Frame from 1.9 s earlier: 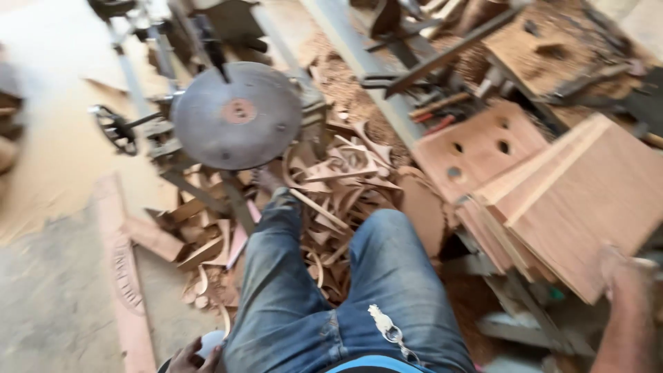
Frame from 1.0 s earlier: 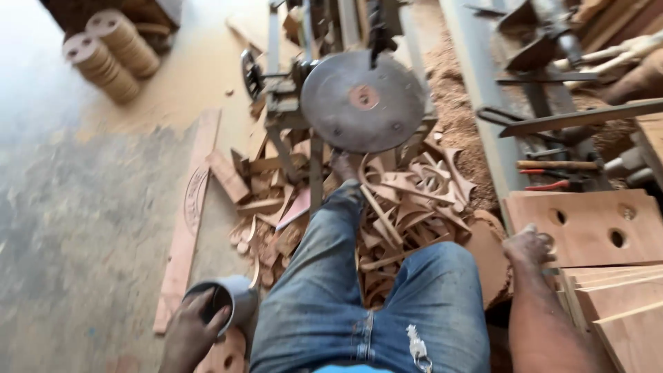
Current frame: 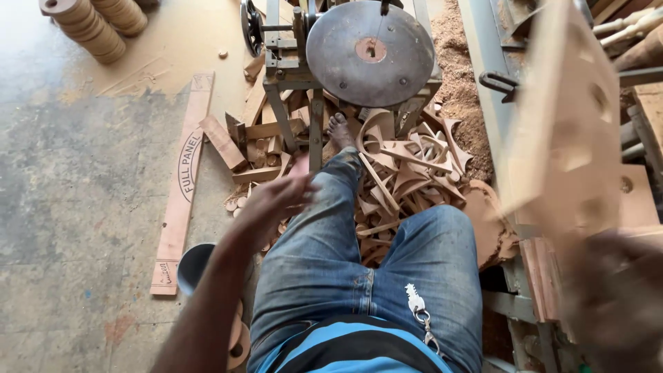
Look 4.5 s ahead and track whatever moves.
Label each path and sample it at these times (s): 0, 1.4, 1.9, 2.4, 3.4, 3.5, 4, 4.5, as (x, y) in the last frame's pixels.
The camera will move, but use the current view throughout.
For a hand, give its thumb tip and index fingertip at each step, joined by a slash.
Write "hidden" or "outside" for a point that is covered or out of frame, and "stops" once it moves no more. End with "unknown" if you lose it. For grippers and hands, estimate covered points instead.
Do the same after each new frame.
plywood board with four round holes: hidden (316, 87) (313, 86) (307, 78) (308, 61) (309, 60) (311, 48) (319, 37)
left hand: (294, 183)/(310, 179) (278, 53)/(278, 58) (290, 82)/(291, 86) (287, 82)/(286, 86) (296, 68)/(286, 75) (296, 65)/(290, 72) (295, 52)/(293, 58) (301, 40)/(301, 46)

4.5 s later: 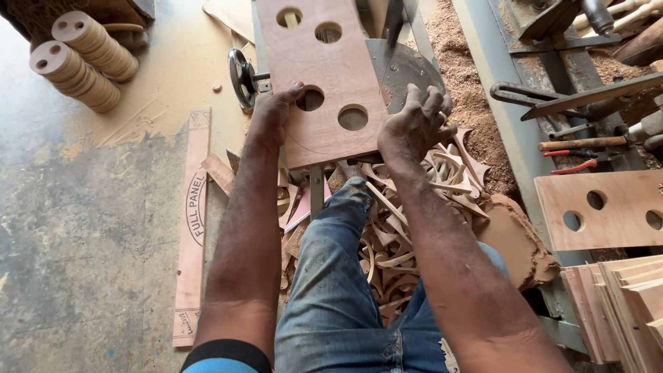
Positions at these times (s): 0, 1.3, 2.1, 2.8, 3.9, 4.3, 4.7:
plywood board with four round holes: (319, 70) (325, 65) (321, 67) (316, 57) (308, 66) (304, 66) (295, 69)
left hand: (301, 83)/(301, 87) (303, 78)/(304, 85) (303, 81)/(295, 83) (348, 152)/(329, 98) (352, 152)/(325, 97) (355, 150)/(322, 95) (357, 148)/(316, 97)
right hand: (401, 119)/(414, 86) (398, 111)/(416, 83) (403, 104)/(408, 88) (400, 99)/(402, 96) (388, 108)/(389, 112) (387, 104)/(388, 107) (385, 101)/(387, 104)

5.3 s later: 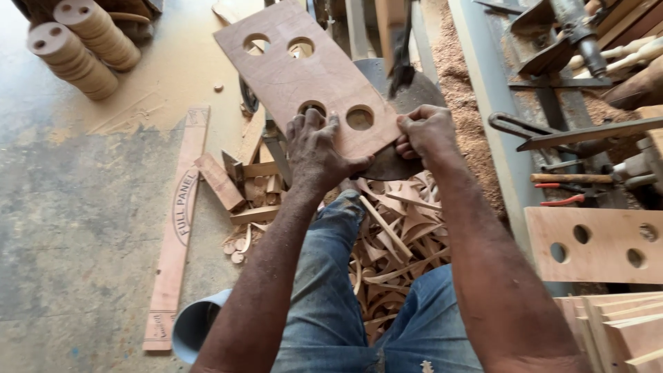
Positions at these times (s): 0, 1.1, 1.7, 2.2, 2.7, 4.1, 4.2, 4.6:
plywood board with four round holes: (308, 82) (296, 86) (291, 88) (287, 89) (279, 95) (271, 102) stops
left hand: (371, 167)/(330, 112) (370, 159)/(326, 113) (373, 154)/(324, 115) (377, 152)/(324, 116) (379, 148)/(321, 116) (383, 129)/(318, 113) (383, 129)/(319, 113) (382, 120)/(321, 111)
right hand: (400, 117)/(401, 122) (394, 108)/(395, 113) (391, 104)/(394, 110) (390, 100)/(392, 105) (386, 94)/(388, 98) (376, 80)/(383, 80) (376, 79)/(384, 80) (375, 81)/(386, 87)

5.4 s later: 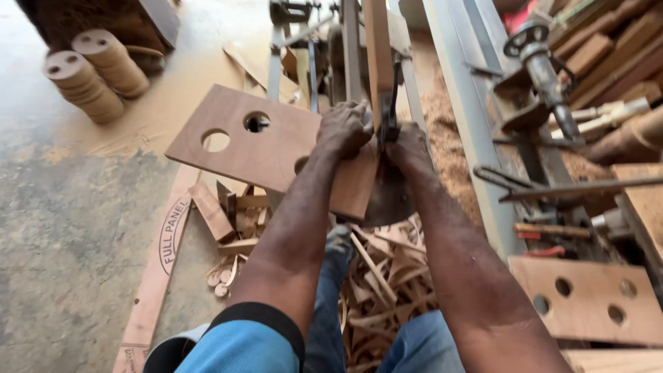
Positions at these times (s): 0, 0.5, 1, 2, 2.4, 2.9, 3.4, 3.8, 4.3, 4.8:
plywood board with four round holes: (278, 146) (273, 155) (274, 159) (276, 168) (274, 171) (272, 178) (269, 183) (271, 186) (273, 197) (274, 200)
left hand: (381, 117)/(364, 112) (391, 150)/(352, 117) (391, 141)/(355, 125) (384, 129)/(350, 120) (378, 125)/(346, 124) (368, 116)/(341, 121) (360, 110)/(336, 115) (353, 106)/(335, 115) (342, 105)/(330, 117) (337, 99)/(331, 121)
right hand: (380, 138)/(396, 147) (358, 216)/(367, 197) (364, 219)/(372, 199) (375, 210)/(378, 193) (379, 205)/(386, 190) (382, 196)/(386, 184) (381, 194)/(384, 180) (384, 186)/(384, 177) (386, 179)/(384, 175) (387, 172)/(385, 170)

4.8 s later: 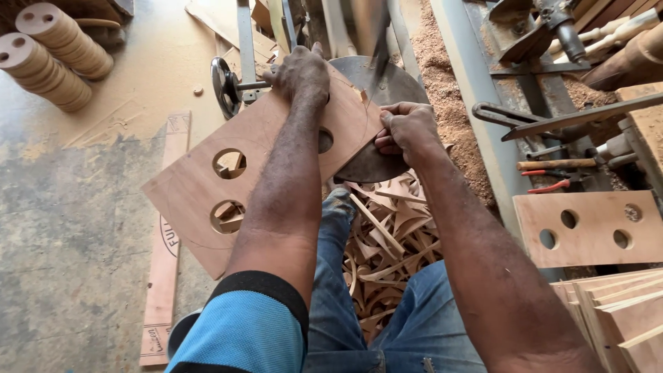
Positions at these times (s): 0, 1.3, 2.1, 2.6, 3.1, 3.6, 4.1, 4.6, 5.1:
plywood board with four round holes: (269, 161) (259, 165) (251, 164) (252, 166) (253, 171) (262, 174) (267, 178) (270, 179) (275, 177)
left hand: (319, 43)/(316, 70) (301, 45)/(288, 60) (331, 158)/(313, 101) (334, 153)/(311, 99) (337, 149)/(305, 99) (337, 146)/(303, 97) (336, 142)/(299, 95) (337, 138)/(296, 93) (340, 130)/(293, 93)
right hand: (382, 113)/(380, 112) (367, 101)/(364, 104) (356, 90)/(355, 94) (352, 87)/(351, 92) (346, 83)/(347, 89) (345, 81)/(344, 85) (343, 79)/(344, 79) (336, 71)/(340, 75) (329, 67)/(338, 68)

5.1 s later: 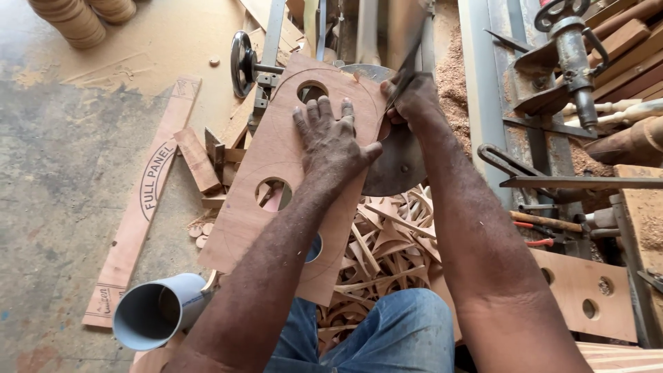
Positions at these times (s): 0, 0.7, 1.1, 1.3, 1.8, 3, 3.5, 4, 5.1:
plywood board with four round holes: (299, 178) (313, 176) (317, 180) (318, 181) (324, 181) (329, 184) (338, 188) (347, 185) (361, 180)
left hand: (380, 150)/(342, 99) (351, 79)/(363, 70) (392, 78)/(373, 75) (399, 79)/(372, 82) (396, 71)/(373, 74) (376, 56)/(358, 79) (397, 69)/(363, 91) (391, 67)/(365, 72) (376, 53)/(355, 75)
right hand: (383, 82)/(391, 85) (381, 86)/(387, 95) (426, 150)/(422, 157) (393, 216)/(394, 215) (376, 243)/(382, 223) (397, 236)/(400, 215) (417, 227)/(422, 216) (432, 219)/(431, 224) (453, 193)/(451, 197)

